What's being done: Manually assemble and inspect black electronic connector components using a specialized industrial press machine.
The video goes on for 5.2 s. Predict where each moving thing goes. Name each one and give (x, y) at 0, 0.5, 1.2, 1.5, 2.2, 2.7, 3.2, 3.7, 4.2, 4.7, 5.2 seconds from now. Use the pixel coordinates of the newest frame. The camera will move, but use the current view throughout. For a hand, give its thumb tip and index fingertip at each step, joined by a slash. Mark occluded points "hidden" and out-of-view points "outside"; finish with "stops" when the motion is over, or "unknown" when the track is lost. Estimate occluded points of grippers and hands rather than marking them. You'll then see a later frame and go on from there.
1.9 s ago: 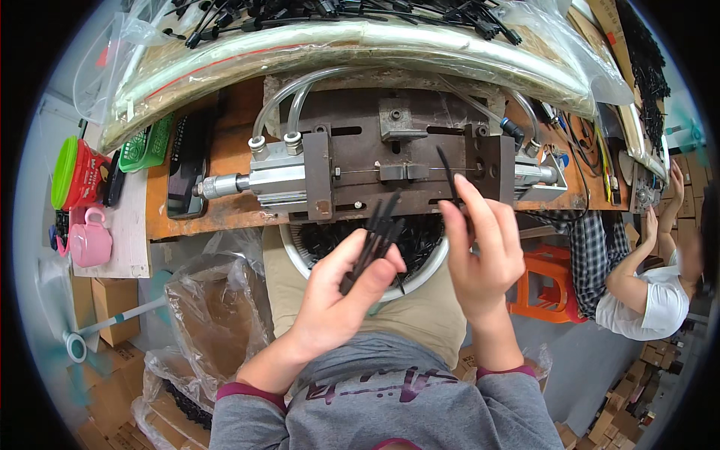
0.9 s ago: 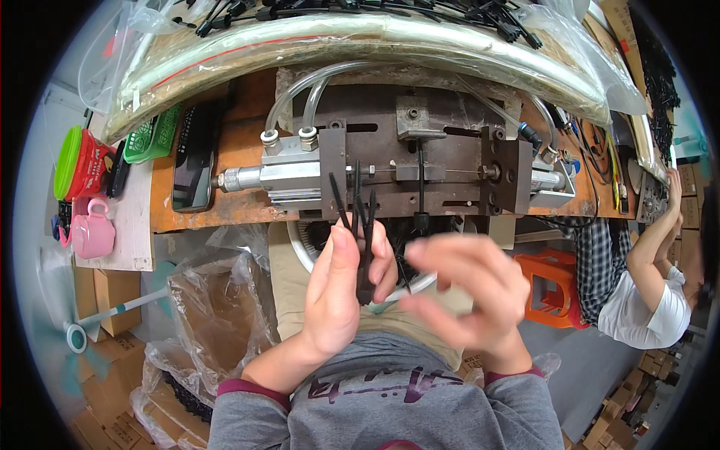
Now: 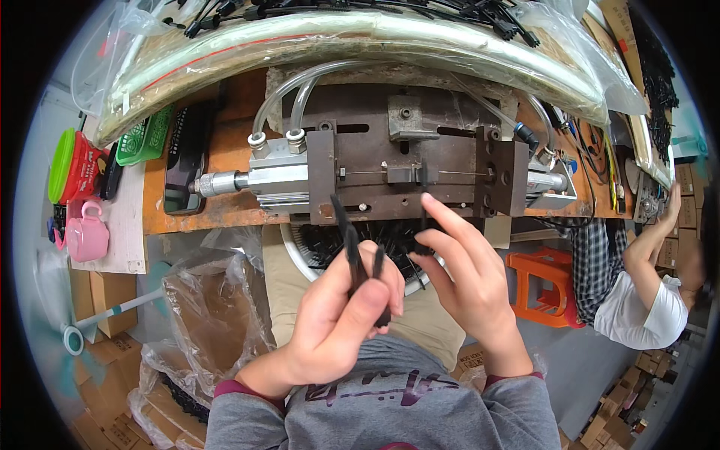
bunch of black plastic stems: (360, 261) (361, 251) (387, 233) (376, 237) hidden hidden hidden hidden hidden hidden hidden
black plastic stem with cap: (424, 208) (414, 178) hidden hidden hidden hidden hidden hidden hidden hidden hidden
black plastic stem with cap: hidden hidden (413, 227) (415, 179) (413, 194) hidden hidden hidden hidden hidden hidden
black plastic stem with cap: hidden hidden hidden hidden (393, 225) (412, 170) (413, 191) hidden hidden hidden hidden
black plastic stem with cap: hidden hidden hidden hidden hidden (398, 237) (392, 211) (413, 167) (414, 166) hidden hidden
bunch of black plastic stems: hidden hidden hidden hidden hidden hidden hidden (495, 13) (543, 13) (509, 56) (539, 149)
left hand: (369, 280)/(393, 282) (325, 246)/(392, 255) (373, 236)/(415, 234) (369, 243)/(396, 260) (392, 263)/(401, 271) (399, 305)/(400, 206) (397, 286)/(394, 251) (412, 237)/(412, 218) (412, 236)/(412, 218) (422, 253)/(404, 147) (408, 254)/(412, 228)
right hand: (421, 258)/(429, 238) (414, 246)/(417, 224) (416, 291)/(415, 265) (422, 255)/(419, 226) (407, 286)/(414, 262) (414, 239)/(418, 216) (501, 69)/(517, 38) (495, 23)/outside (532, 7)/outside (535, 82)/(496, 54) (542, 170)/(518, 136)

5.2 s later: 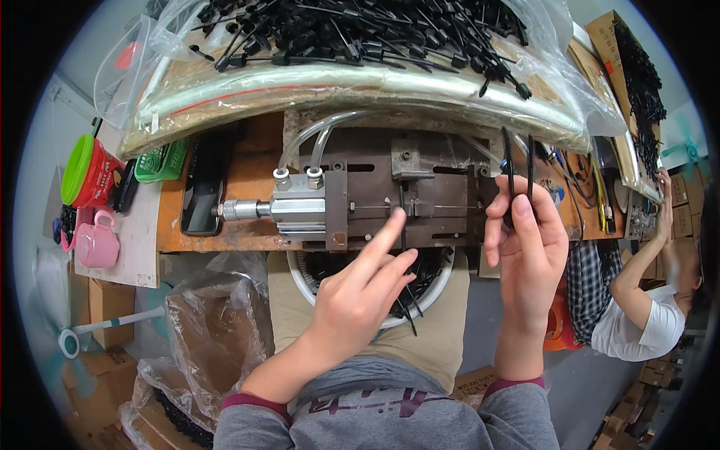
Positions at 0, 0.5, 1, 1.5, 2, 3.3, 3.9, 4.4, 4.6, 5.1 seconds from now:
bunch of black plastic stems: (518, 182) (511, 227) hidden hidden hidden hidden hidden hidden hidden hidden
black plastic stem with cap: hidden hidden (422, 229) (413, 208) hidden hidden hidden hidden hidden hidden
black plastic stem with cap: hidden hidden (507, 238) (499, 238) (415, 218) hidden hidden hidden hidden hidden
bunch of black plastic stems: hidden hidden hidden hidden hidden (527, 103) (545, 227) (471, 275) (471, 264) (504, 260)
black plastic stem with cap: hidden hidden hidden hidden hidden hidden hidden hidden (454, 277) (411, 209)
left hand: (407, 278)/(410, 255) (416, 271)/(416, 246) (413, 287)/(423, 260) (408, 272)/(414, 245) (411, 282)/(414, 260) (440, 283)/(431, 216) (407, 273)/(409, 255) (440, 308)/(445, 263) (440, 332)/(450, 290) (412, 268)/(412, 248)
right hand: (520, 200)/(499, 172) (501, 244)/(503, 211) (485, 252)/(467, 245) (479, 245)/(476, 228) (512, 86)/(517, 61) (539, 76)/(517, 90) (511, 217)/(508, 209) (477, 245)/(471, 224) (469, 245)/(461, 220) (498, 232)/(499, 210)

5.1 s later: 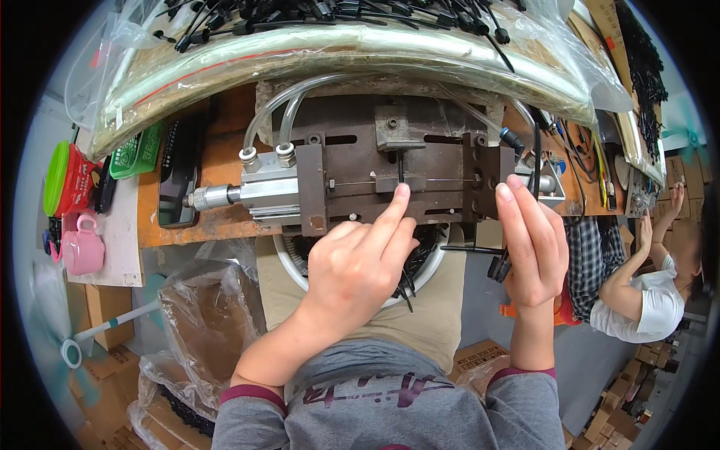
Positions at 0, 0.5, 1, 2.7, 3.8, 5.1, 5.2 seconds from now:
bunch of black plastic stems: (509, 242) (486, 187) (481, 176) hidden hidden hidden hidden
black plastic stem with cap: hidden hidden hidden (529, 241) (407, 178) (434, 223) (436, 247)
left hand: (405, 248)/(404, 227) (441, 298)/(457, 269) (440, 303)/(457, 272) (412, 256)/(418, 224) (402, 247)/(405, 227) (414, 297)/(421, 271) (418, 299)/(424, 269)
right hand: (501, 209)/(503, 184) (476, 226)/(467, 197) (480, 215)/(478, 184) (533, 245)/(487, 211) outside outside outside

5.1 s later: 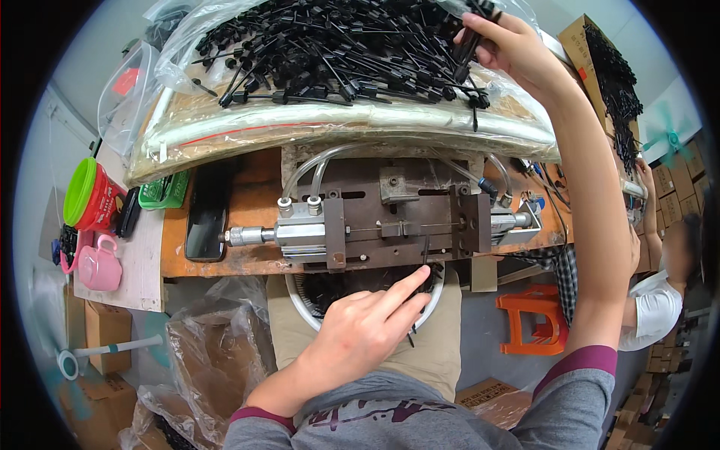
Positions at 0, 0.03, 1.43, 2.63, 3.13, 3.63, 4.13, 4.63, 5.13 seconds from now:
black plastic stem with cap: (426, 259) (429, 277) hidden hidden hidden hidden hidden hidden hidden
bunch of black plastic stems: (472, 39) (476, 41) (475, 254) (472, 265) (495, 260) (457, 293) (475, 293) (475, 292) hidden
black plastic stem with cap: hidden hidden hidden (439, 304) (400, 232) (400, 239) hidden hidden hidden
left hand: (414, 320)/(418, 297) (417, 322)/(420, 295) (407, 287)/(409, 261) (432, 322)/(441, 286) (403, 284)/(405, 266) (428, 309)/(428, 279) (400, 295)/(405, 266) (404, 285)/(404, 265) (428, 322)/(435, 299)
right hand: (464, 24)/(459, 38) (471, 23)/(462, 40) (482, 242)/(467, 245) (480, 251)/(463, 263) (488, 256)/(479, 246) (448, 282)/(447, 247) (479, 263)/(470, 237) (483, 267)/(473, 236) (447, 269)/(445, 237)

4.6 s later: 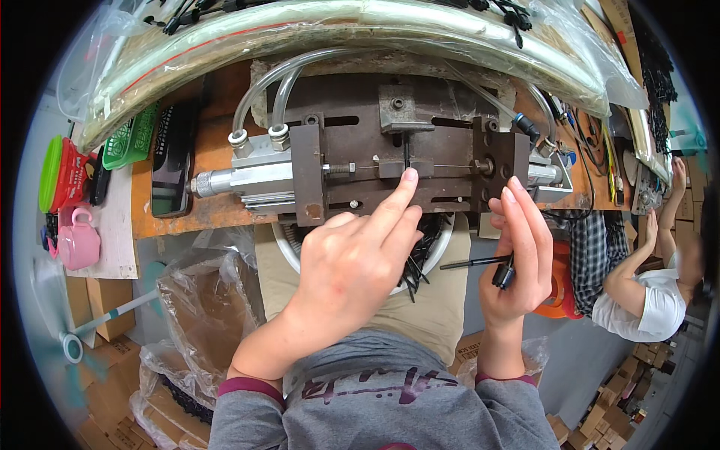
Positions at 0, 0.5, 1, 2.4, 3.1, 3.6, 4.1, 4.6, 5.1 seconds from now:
black plastic stem with cap: hidden hidden (558, 256) (410, 165) hidden hidden hidden hidden hidden
black plastic stem with cap: hidden hidden hidden (568, 29) (410, 173) (409, 165) (410, 163) (417, 207) hidden
bunch of black plastic stems: hidden hidden hidden hidden hidden (507, 1) outside outside (504, 189)
left hand: (409, 242)/(410, 217) (436, 299)/(450, 275) (409, 239)/(408, 219) (411, 236)/(410, 216) (401, 259)/(408, 231) (408, 235)/(411, 214) (405, 234)/(408, 215) (425, 286)/(424, 258) (413, 278)/(432, 212)
right hand: (511, 229)/(505, 190) (467, 228)/(470, 188) (564, 249)/(517, 274) (569, 31)/(568, 23) (493, 2)/outside (495, 10)/outside (496, 0)/outside outside (507, 141)/(486, 144)

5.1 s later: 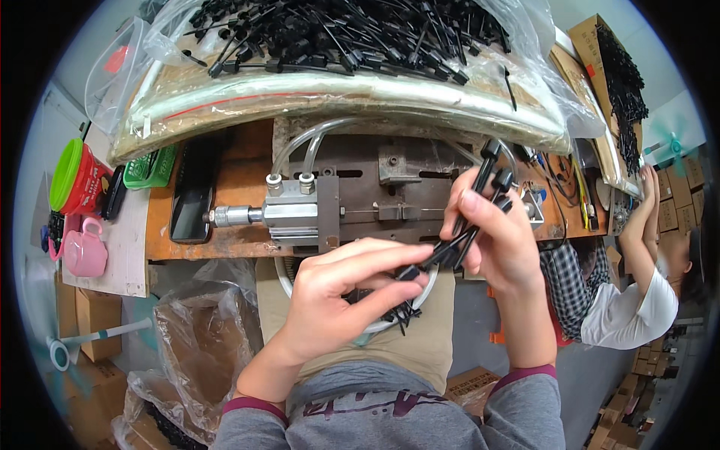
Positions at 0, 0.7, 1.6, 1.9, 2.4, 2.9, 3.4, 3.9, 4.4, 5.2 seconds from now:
bunch of black plastic stems: (470, 219) (509, 256) (522, 245) (498, 246) (484, 257) (514, 271) (458, 277) hidden hidden hidden
black plastic stem with cap: hidden hidden hidden hidden (402, 241) (400, 211) (399, 236) hidden hidden hidden
black plastic stem with cap: hidden hidden hidden hidden hidden hidden (433, 282) (401, 212) (404, 229) hidden
black plastic stem with cap: hidden hidden hidden hidden hidden hidden hidden (502, 245) (422, 236) (398, 222)
left hand: (407, 293)/(419, 240) (400, 267)/(402, 248) (399, 271)/(401, 252) (400, 272)/(403, 247) (408, 304)/(405, 272) (400, 267)/(400, 248) (424, 321)/(428, 286) (399, 267)/(401, 248) (431, 106)/(437, 89) (398, 74)/(397, 48)
right hand: (470, 185)/(457, 189) (472, 235)/(488, 218) (503, 234)/(517, 225) (511, 233)/(502, 235) (488, 245)/(473, 223) (493, 257)/(515, 243) (447, 258)/(450, 233) (462, 275)/(502, 228) (417, 277)/(422, 261) (419, 220)/(427, 193)

